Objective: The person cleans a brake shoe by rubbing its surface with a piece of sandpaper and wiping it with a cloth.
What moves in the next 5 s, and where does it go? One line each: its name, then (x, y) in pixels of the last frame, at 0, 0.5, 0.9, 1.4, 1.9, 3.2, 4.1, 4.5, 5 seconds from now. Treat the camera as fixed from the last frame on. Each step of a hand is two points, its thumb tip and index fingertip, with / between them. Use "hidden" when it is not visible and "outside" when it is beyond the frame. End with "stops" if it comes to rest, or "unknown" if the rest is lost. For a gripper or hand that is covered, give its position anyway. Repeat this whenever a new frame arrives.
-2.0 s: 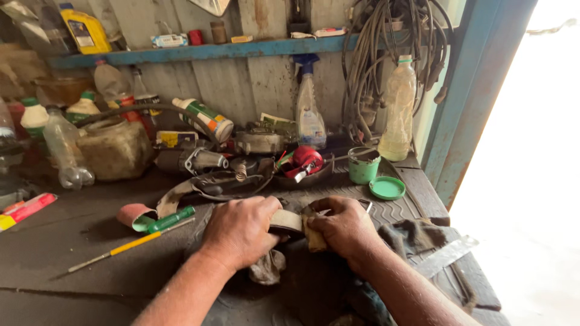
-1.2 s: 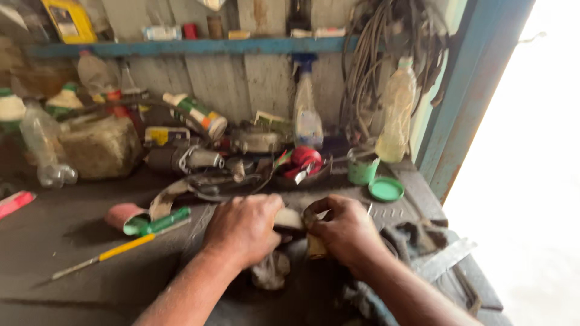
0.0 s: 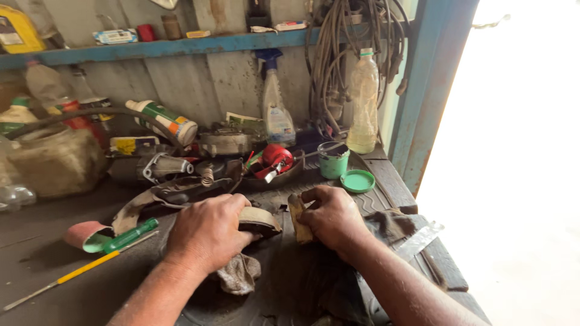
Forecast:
curved brake shoe with tan lining: (256, 220) (244, 219) (241, 216) (240, 216) (245, 219) (241, 231) (242, 233) (239, 233) (248, 255)
worn piece of sandpaper: (299, 218) (294, 208) (292, 211) (283, 210) (283, 214) (281, 231) (282, 230) (291, 231) (311, 273)
left hand: (251, 235)/(241, 212) (238, 225)/(230, 209) (251, 221)/(225, 212) (252, 223)/(224, 210) (240, 223)/(227, 212) (219, 227)/(226, 222) (219, 228)/(224, 225) (207, 238)/(213, 225) (233, 249)/(227, 246)
right hand: (302, 218)/(304, 200) (296, 204)/(296, 195) (292, 207)/(294, 202) (283, 206)/(287, 203) (285, 211)/(289, 206) (281, 225)/(284, 224) (281, 229)/(287, 226) (291, 228)/(297, 219) (318, 251)/(323, 240)

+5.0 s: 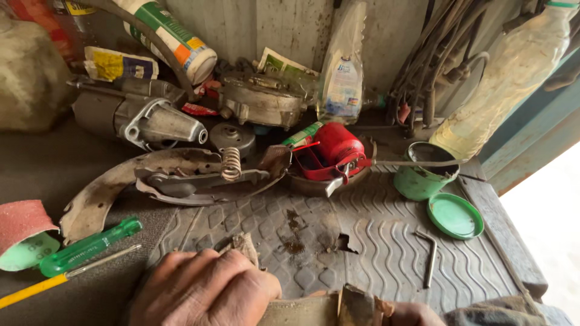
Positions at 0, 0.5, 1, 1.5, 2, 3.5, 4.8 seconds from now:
curved brake shoe with tan lining: (297, 312) (298, 290) (298, 280) (310, 240) (327, 214) (321, 254) (343, 257)
worn piece of sandpaper: (359, 308) (356, 298) (355, 286) (338, 255) hidden (362, 261) (403, 246)
dirty beige rag: (243, 248) (243, 248) (243, 248) (243, 248) outside outside outside
left hand: (273, 298)/(259, 284) (263, 285)/(259, 272) (288, 283)/(271, 254) (310, 256)/(293, 224) (332, 246)/(304, 207) (338, 288)/(307, 240) (330, 282)/(307, 250)
right hand: (372, 279)/(380, 264) (365, 283)/(374, 265) (362, 283)/(369, 258) (337, 240)/(343, 233) (293, 313)/outside (380, 270)/(381, 252) (401, 242)/(405, 236)

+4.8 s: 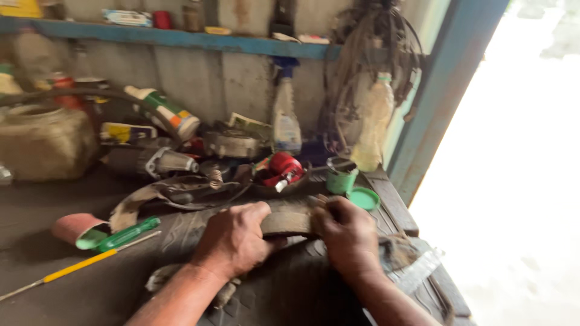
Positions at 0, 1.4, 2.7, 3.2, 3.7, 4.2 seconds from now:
curved brake shoe with tan lining: (285, 223) (287, 217) (281, 214) (284, 212) (278, 214) (278, 213)
worn piece of sandpaper: (318, 213) (340, 201) (323, 208) (323, 211) (310, 208) (312, 210)
left hand: (279, 238)/(265, 221) (291, 235)/(261, 224) (287, 234)/(262, 213) (286, 229)/(259, 218) (285, 233)/(258, 219) (288, 234)/(259, 216)
right hand: (315, 209)/(320, 208) (342, 203)/(340, 198) (320, 220)/(322, 197) (319, 215)/(327, 211) (321, 217)/(322, 207) (310, 223)/(316, 208)

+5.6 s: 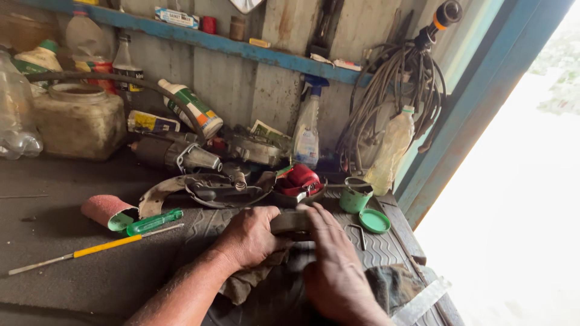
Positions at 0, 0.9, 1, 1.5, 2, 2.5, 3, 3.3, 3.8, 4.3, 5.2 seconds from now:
curved brake shoe with tan lining: (288, 228) (298, 229) (286, 224) (295, 224) (283, 225) (276, 227) (276, 230) (305, 229) (316, 225) (274, 231) (296, 217)
worn piece of sandpaper: (295, 218) (279, 225) (283, 219) (276, 221) (278, 218) (293, 217) (291, 220) (275, 229) (277, 226) (278, 224) (335, 216)
dirty beige rag: (245, 279) (245, 279) (245, 279) (245, 279) (245, 279) (220, 274) (123, 289) stops
left hand: (291, 245)/(282, 228) (289, 235)/(281, 224) (290, 242)/(277, 223) (291, 230)/(279, 219) (287, 240)/(280, 222) (203, 263)/(220, 232) (262, 251)/(250, 210) (266, 246)/(256, 219) (267, 246)/(257, 219) (272, 243)/(257, 218) (286, 238)/(274, 218)
right hand: (317, 265)/(313, 207) (299, 267)/(288, 212) (307, 263)/(297, 209) (301, 261)/(290, 208) (308, 243)/(292, 205) (327, 241)/(310, 202) (329, 244)/(310, 205) (299, 259)/(286, 215) (282, 265)/(264, 222) (305, 249)/(289, 212) (335, 228)/(332, 206)

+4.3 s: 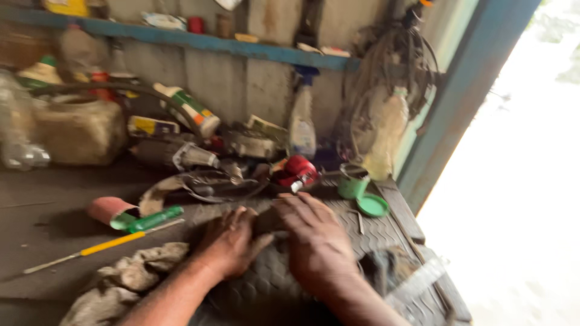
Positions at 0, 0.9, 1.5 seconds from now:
curved brake shoe with tan lining: (270, 225) (287, 210) (265, 215)
worn piece of sandpaper: (270, 217) (326, 208) (275, 209)
left hand: (268, 237)/(253, 214) (278, 230)/(267, 213) (290, 225)/(288, 210)
right hand: (297, 240)/(280, 206) (327, 220)/(323, 198) (303, 218)/(282, 188)

